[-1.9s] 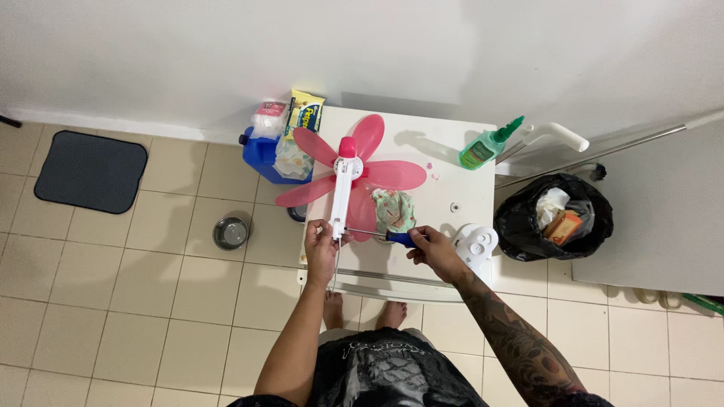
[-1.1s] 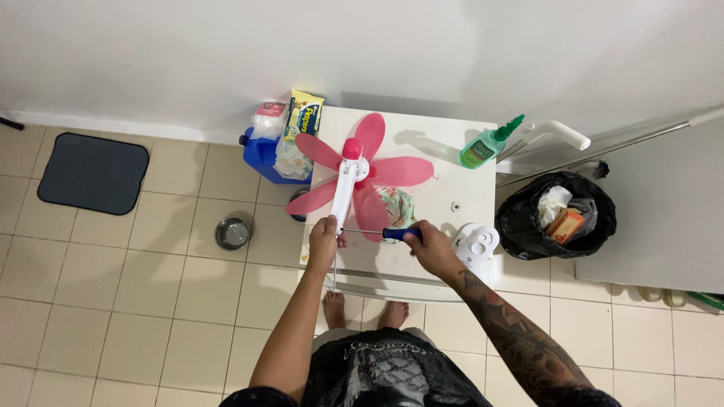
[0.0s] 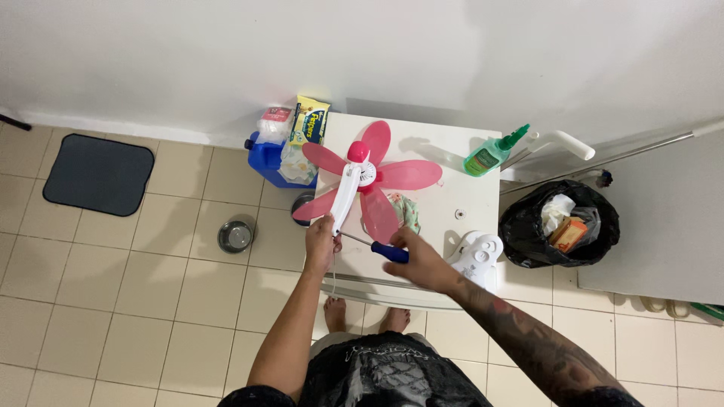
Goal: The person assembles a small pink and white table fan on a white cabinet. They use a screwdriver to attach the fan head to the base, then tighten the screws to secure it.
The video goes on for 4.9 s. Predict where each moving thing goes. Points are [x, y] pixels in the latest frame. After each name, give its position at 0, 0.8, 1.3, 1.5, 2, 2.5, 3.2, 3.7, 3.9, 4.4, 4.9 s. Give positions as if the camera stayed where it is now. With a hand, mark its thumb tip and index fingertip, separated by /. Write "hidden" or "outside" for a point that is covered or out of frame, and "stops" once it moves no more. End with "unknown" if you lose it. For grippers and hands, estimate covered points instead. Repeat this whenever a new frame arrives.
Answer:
pink and white fan head with arm: [355, 176] [354, 174] [354, 172] [354, 172] [349, 173] [351, 173] [343, 172] [344, 177] stops
left hand: [330, 213]/[337, 224] [330, 212]/[338, 221] [330, 211]/[338, 219] [331, 211]/[339, 219] [326, 213]/[335, 222] [329, 217]/[337, 223] [326, 219]/[340, 226] [341, 238]/[344, 228] [337, 236]/[339, 229] [336, 225]/[341, 235] [330, 227]/[338, 230]
right hand: [390, 260]/[391, 244] [394, 265]/[399, 243] [392, 265]/[397, 246] [392, 266]/[393, 244] [387, 251]/[393, 256] [390, 246]/[395, 254] [409, 235]/[404, 240] [408, 246]/[410, 239] [412, 242]/[415, 236] [408, 246]/[410, 237] [408, 238]/[410, 240]

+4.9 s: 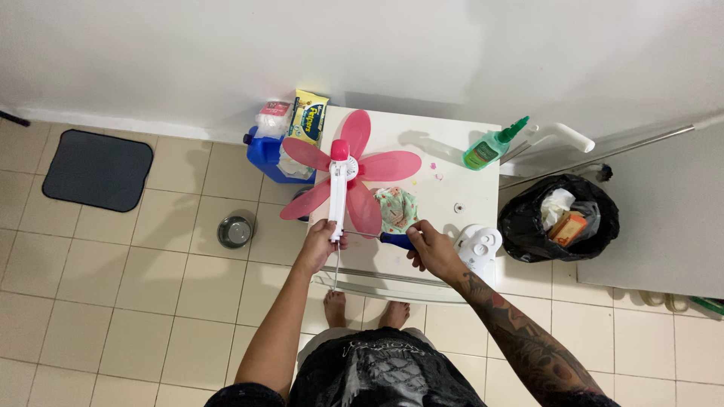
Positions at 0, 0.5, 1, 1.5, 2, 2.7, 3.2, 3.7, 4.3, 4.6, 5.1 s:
pink and white fan head with arm: [340, 172] [339, 175] [349, 176] [361, 168] [352, 157] [368, 145] [357, 164] [359, 175] [352, 170] [347, 166] [348, 166]
blue-handled screwdriver: [384, 237] [397, 235] [406, 239] [415, 234] [413, 233] [412, 230] [404, 234] [395, 238] [384, 241] stops
left hand: [332, 222]/[339, 225] [334, 219]/[349, 223] [343, 217]/[360, 218] [376, 203]/[389, 212] [401, 220]/[400, 207] [357, 191]/[369, 199] [343, 205]/[356, 205] [352, 210]/[361, 215] [358, 219]/[356, 218] [358, 223]/[356, 217] [360, 217]/[356, 214]
right hand: [409, 232]/[411, 235] [415, 245]/[417, 230] [423, 249]/[421, 234] [421, 246]/[417, 231] [405, 250]/[399, 231] [422, 248]/[419, 228] [418, 250]/[412, 228] [409, 253]/[402, 234] [393, 253]/[397, 240] [397, 242]/[404, 236] [409, 263]/[405, 235]

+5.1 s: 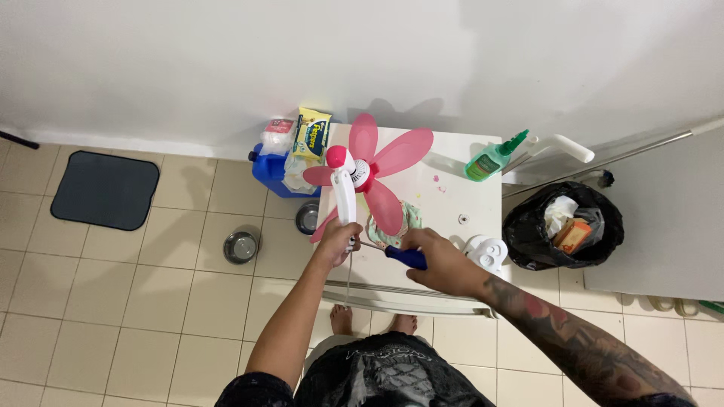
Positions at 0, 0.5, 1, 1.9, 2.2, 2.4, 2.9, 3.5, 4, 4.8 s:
pink and white fan head with arm: [348, 177] [355, 173] [353, 171] [348, 171] [348, 170] [348, 170] [352, 181] [348, 185] [353, 182] [366, 177]
blue-handled screwdriver: [389, 251] [393, 242] [393, 245] [395, 242] [394, 248] [398, 245] [402, 247] [408, 258] [408, 257] [406, 240]
right hand: [410, 274]/[405, 246] [402, 235]/[402, 231] [419, 266]/[414, 241] [422, 259]/[424, 239] [419, 247]/[423, 239] [422, 260]/[431, 237] [424, 256]/[428, 235] [429, 267]/[436, 244] [424, 263]/[431, 237] [430, 243]/[443, 232]

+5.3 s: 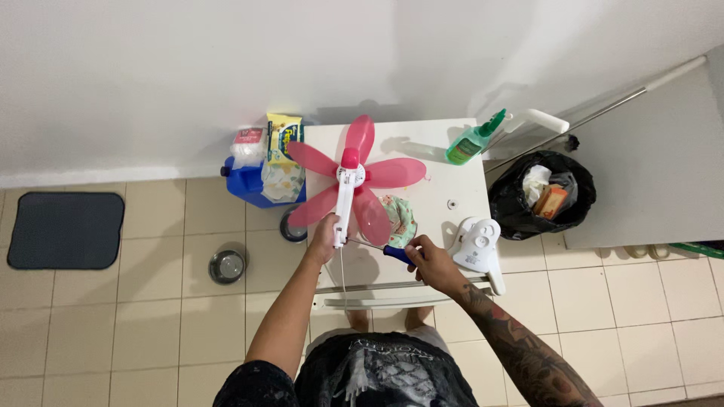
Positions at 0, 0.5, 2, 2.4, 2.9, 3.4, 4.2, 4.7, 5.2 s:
blue-handled screwdriver: [386, 250] [382, 245] [381, 235] [382, 234] [384, 236] [386, 235] [456, 248] [501, 252] [495, 250]
left hand: [337, 216]/[345, 218] [332, 220]/[341, 225] [330, 205]/[340, 208] [330, 202]/[340, 209] [331, 201]/[342, 208] [331, 204]/[341, 210] [373, 226]/[369, 216] [376, 229]/[366, 222] [368, 228]/[361, 217]
right hand: [408, 251]/[411, 250] [401, 248]/[406, 247] [393, 250]/[391, 228] [392, 238]/[391, 237] [391, 233]/[389, 245] [390, 239]/[389, 238] [441, 250]/[450, 240] [483, 252]/[499, 237] [477, 254]/[482, 249]

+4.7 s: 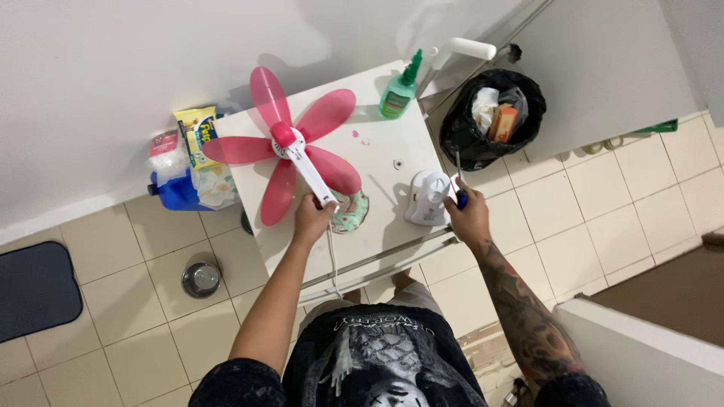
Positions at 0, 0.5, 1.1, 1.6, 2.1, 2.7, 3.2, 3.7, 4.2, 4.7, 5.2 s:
pink and white fan head with arm: [293, 148] [291, 146] [283, 145] [285, 146] [288, 145] [280, 159] [282, 159] [285, 158] stops
blue-handled screwdriver: [462, 193] [456, 192] [442, 188] [444, 194] [468, 178] [351, 218] [345, 214] [348, 217] [361, 214] [439, 190] [439, 188]
white plastic clip base: [429, 198] [430, 201] [421, 202] [422, 205] [420, 194] [420, 194] [420, 194] [420, 194] [420, 194] [412, 206] [407, 209]
left hand: [334, 204]/[322, 199] [323, 206]/[312, 197] [345, 209]/[338, 206] [329, 198]/[312, 199] [299, 190]/[313, 199] [284, 202]/[300, 213] [285, 203]/[298, 216] [289, 203]/[301, 214] [301, 202]/[313, 210] [325, 202]/[321, 199] [302, 220]/[300, 222]
right hand: [444, 198]/[457, 178] [440, 201]/[444, 194] [429, 198]/[428, 191] [430, 200]/[430, 199] [451, 185]/[456, 181] [364, 224]/[355, 211] [359, 218]/[348, 209] [362, 225]/[349, 213] [376, 225]/[365, 206] [425, 199]/[437, 195] [419, 202]/[430, 200]

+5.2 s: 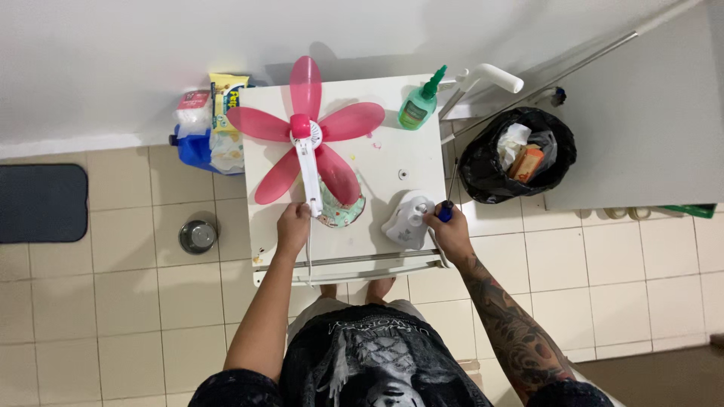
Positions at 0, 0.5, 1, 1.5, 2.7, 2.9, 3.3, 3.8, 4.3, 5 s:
blue-handled screwdriver: [447, 206] [412, 203] [419, 205] [434, 211] [473, 226] [470, 215] [428, 198] [402, 197] [412, 202] [419, 217]
white plastic clip base: [408, 219] [369, 237] [370, 224] [383, 220] [438, 214] [430, 217] [393, 229] [370, 236] [381, 219] [383, 214]
small white round nut: [403, 173] [403, 173] [403, 173] [403, 173] [391, 169] [391, 176] [393, 222] [367, 226] [360, 211] [351, 198]
left hand: [306, 206]/[304, 207] [349, 232]/[359, 234] [358, 237]/[354, 224] [360, 218]/[360, 207] [385, 173]/[385, 168] [386, 179]/[386, 174] [388, 220]/[390, 213] [365, 221]/[363, 214] [361, 205]/[359, 203] [351, 192]/[354, 189]
right hand: [424, 215]/[435, 216] [392, 222]/[397, 215] [401, 214]/[403, 207] [424, 214]/[424, 217] [460, 224]/[451, 227] [453, 216]/[447, 220] [409, 200]/[409, 212] [382, 204]/[385, 216] [394, 209]/[399, 222] [404, 214]/[397, 217]

